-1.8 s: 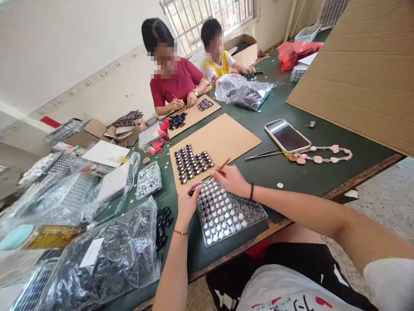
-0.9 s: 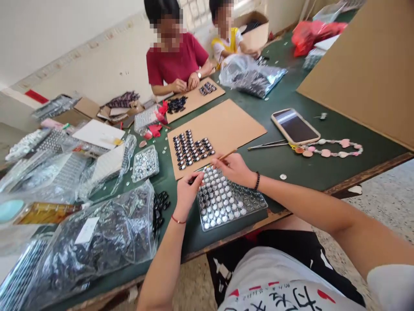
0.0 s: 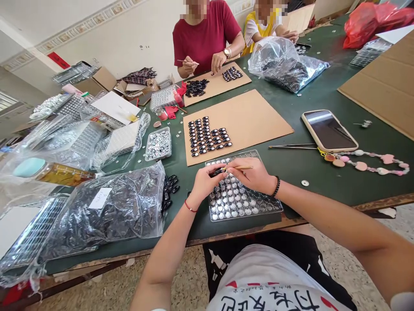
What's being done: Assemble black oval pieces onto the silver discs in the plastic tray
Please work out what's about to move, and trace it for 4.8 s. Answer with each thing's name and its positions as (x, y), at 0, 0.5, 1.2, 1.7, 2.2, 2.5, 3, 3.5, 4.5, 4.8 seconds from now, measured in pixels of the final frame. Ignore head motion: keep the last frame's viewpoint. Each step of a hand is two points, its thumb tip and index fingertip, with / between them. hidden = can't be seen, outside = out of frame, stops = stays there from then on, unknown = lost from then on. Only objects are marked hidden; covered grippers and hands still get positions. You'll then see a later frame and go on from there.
thin wooden picker stick: (238, 168) (238, 149) (232, 151) (239, 138) (218, 115) (212, 119) (231, 138) (242, 152) stops
black oval piece: (217, 172) (215, 171) (217, 169) (231, 151) (216, 126) (213, 129) hidden hidden hidden hidden
left hand: (228, 173)/(227, 165) (226, 171)/(224, 166) (228, 170)/(224, 160) (215, 165)/(217, 163) (211, 165)/(214, 163) (202, 162)/(205, 161) (207, 165)/(208, 164) (213, 163)/(214, 169) (214, 163)/(214, 166) (224, 168)/(224, 164)
right hand: (230, 170)/(226, 171) (231, 150)/(229, 161) (226, 168)/(228, 159) (234, 152)/(232, 150) (216, 124)/(216, 123) (214, 128)/(214, 128) (225, 142)/(227, 150) (231, 155)/(229, 155) (228, 158)/(232, 164) (229, 156)/(230, 163)

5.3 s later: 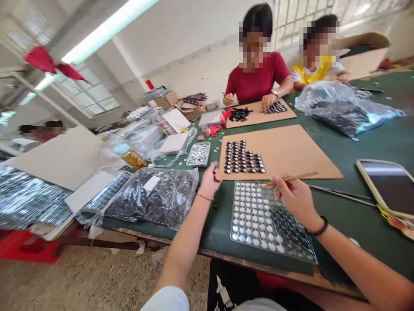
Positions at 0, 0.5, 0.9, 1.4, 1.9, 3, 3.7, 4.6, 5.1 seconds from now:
thin wooden picker stick: (289, 179) (288, 184) (278, 190) (275, 192) (277, 173) (258, 144) (269, 178) (280, 177) (292, 173)
black oval piece: (215, 175) (249, 187) (251, 190) (250, 187) (274, 191) (259, 150) hidden hidden hidden
black oval piece: hidden hidden hidden hidden hidden hidden (238, 181) (249, 185) (232, 170)
left hand: (217, 159)/(218, 163) (260, 191)/(259, 189) (262, 194)/(262, 187) (260, 189)/(263, 186) (257, 186)/(260, 186) (252, 184)/(256, 180) (250, 177)/(249, 184) (258, 184)/(260, 181) (236, 167)/(238, 164)
right hand: (275, 177)/(273, 184) (272, 182)/(268, 185) (267, 189)/(263, 190) (263, 191)/(263, 191) (274, 172)/(274, 186) (259, 147)/(260, 150) (262, 178)/(262, 181) (270, 174)/(263, 179) (281, 169)/(269, 177)

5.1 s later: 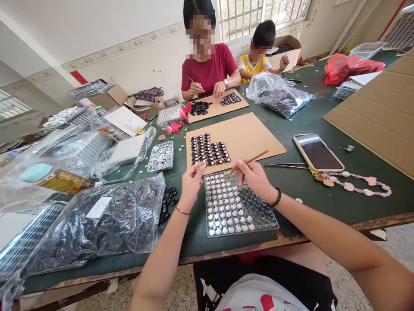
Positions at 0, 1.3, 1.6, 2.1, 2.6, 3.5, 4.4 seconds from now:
thin wooden picker stick: (248, 162) (243, 180) (243, 179) (236, 185) (234, 171) (217, 127) (227, 136)
black oval piece: (197, 170) (222, 182) (222, 183) (220, 183) (223, 181) (215, 137) hidden
left hand: (200, 167)/(202, 163) (231, 184)/(229, 178) (231, 185)/(229, 179) (226, 180)/(228, 178) (227, 180)/(227, 177) (187, 173)/(183, 173) (190, 165)/(191, 162)
right hand: (239, 160)/(232, 169) (233, 181)/(231, 183) (233, 181)/(230, 183) (227, 184)/(226, 187) (227, 180)/(224, 174) (218, 138)/(217, 137) (223, 136)/(221, 146)

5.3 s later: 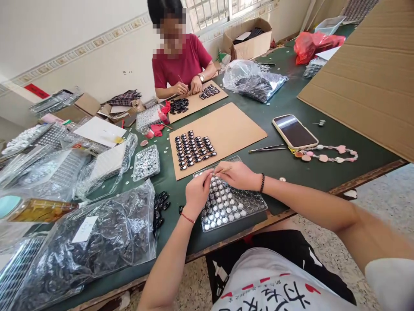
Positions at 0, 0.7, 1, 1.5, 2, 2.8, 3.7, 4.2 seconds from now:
thin wooden picker stick: (222, 171) (223, 159) (225, 157) (236, 153) (233, 164) (227, 175) (222, 163) (228, 154)
black oval piece: (208, 179) (203, 173) (205, 178) (204, 180) (203, 182) (210, 180) (213, 179) (213, 171)
left hand: (210, 176)/(213, 171) (212, 171)/(209, 167) (211, 171)/(209, 171) (153, 161)/(152, 160) (213, 178)/(214, 178) (219, 182)/(218, 176) (221, 184)/(219, 176) (205, 175)/(210, 171)
right hand: (217, 175)/(215, 174) (217, 163)/(217, 167) (219, 159)/(219, 163) (229, 153)/(226, 161) (225, 166)/(221, 170) (221, 180)/(216, 181) (217, 178)/(216, 175) (216, 171)/(217, 169)

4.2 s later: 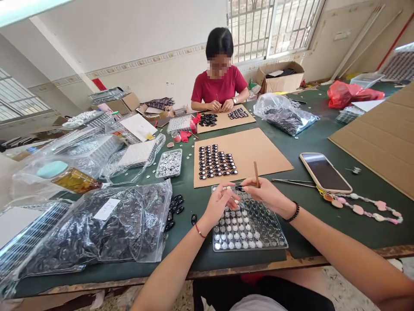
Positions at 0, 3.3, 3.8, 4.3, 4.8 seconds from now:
thin wooden picker stick: (257, 175) hidden (302, 183) (261, 177) (253, 189)
black oval piece: hidden (182, 204) (171, 202) (196, 182) (209, 191)
left hand: (231, 189)/(234, 187) (184, 203)/(184, 202) (171, 190)/(174, 190) (198, 175)/(202, 172) (210, 183)/(212, 182)

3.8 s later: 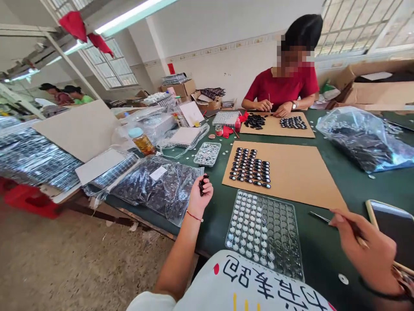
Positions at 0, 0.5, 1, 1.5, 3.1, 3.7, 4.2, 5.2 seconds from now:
thin wooden picker stick: (353, 232) (299, 202) (283, 210) (299, 208) (275, 210) (282, 217) (280, 208) (287, 209)
black oval piece: (202, 186) (227, 179) (236, 190) (247, 195) hidden (252, 202) (249, 196) (258, 205)
left hand: (205, 177)/(207, 178) (231, 172)/(236, 172) (239, 184)/(242, 184) (260, 197)/(259, 201) unknown
right hand: (334, 217)/(331, 210) (289, 201)/(284, 204) (272, 208)/(274, 218) (286, 204)/(279, 204) (271, 209)/(264, 207) (274, 212)/(267, 211) (280, 208)/(271, 207) (283, 208)/(277, 207)

